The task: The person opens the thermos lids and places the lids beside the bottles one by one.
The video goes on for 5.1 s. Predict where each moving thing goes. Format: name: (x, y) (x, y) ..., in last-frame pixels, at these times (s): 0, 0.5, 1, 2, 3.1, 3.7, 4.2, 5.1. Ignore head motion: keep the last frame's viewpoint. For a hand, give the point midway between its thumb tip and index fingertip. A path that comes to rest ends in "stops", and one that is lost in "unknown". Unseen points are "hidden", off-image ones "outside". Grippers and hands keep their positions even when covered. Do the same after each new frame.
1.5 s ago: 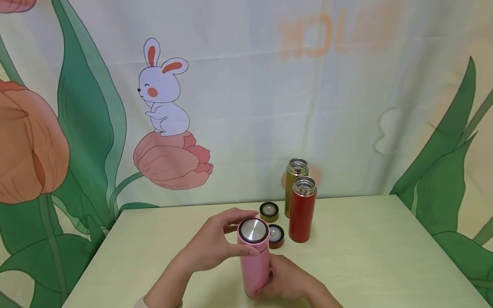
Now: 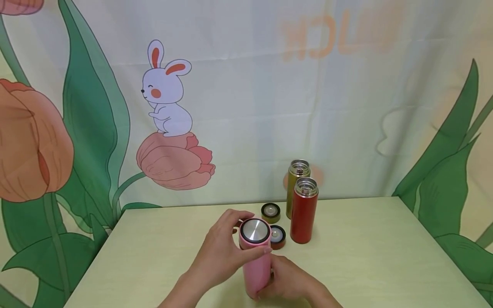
pink thermos lid: (255, 234) (255, 234) (255, 234) (254, 231) (252, 228) (247, 223) (238, 222) (219, 230)
left hand: (255, 224) (254, 225) (253, 224) (253, 221) (252, 218) (248, 212) (238, 212) (219, 219)

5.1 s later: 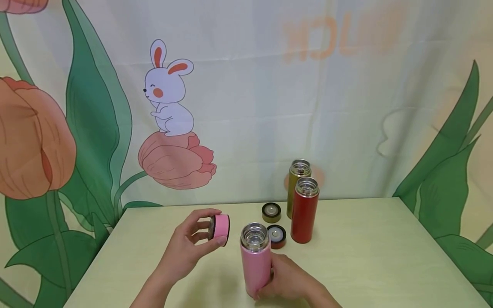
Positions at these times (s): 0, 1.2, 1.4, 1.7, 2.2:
pink thermos lid: (220, 229) (212, 253) (211, 254) (210, 256) hidden
left hand: (220, 218) (214, 240) (213, 242) (212, 244) unknown
right hand: (247, 265) (248, 262) (248, 259) (249, 255) unknown

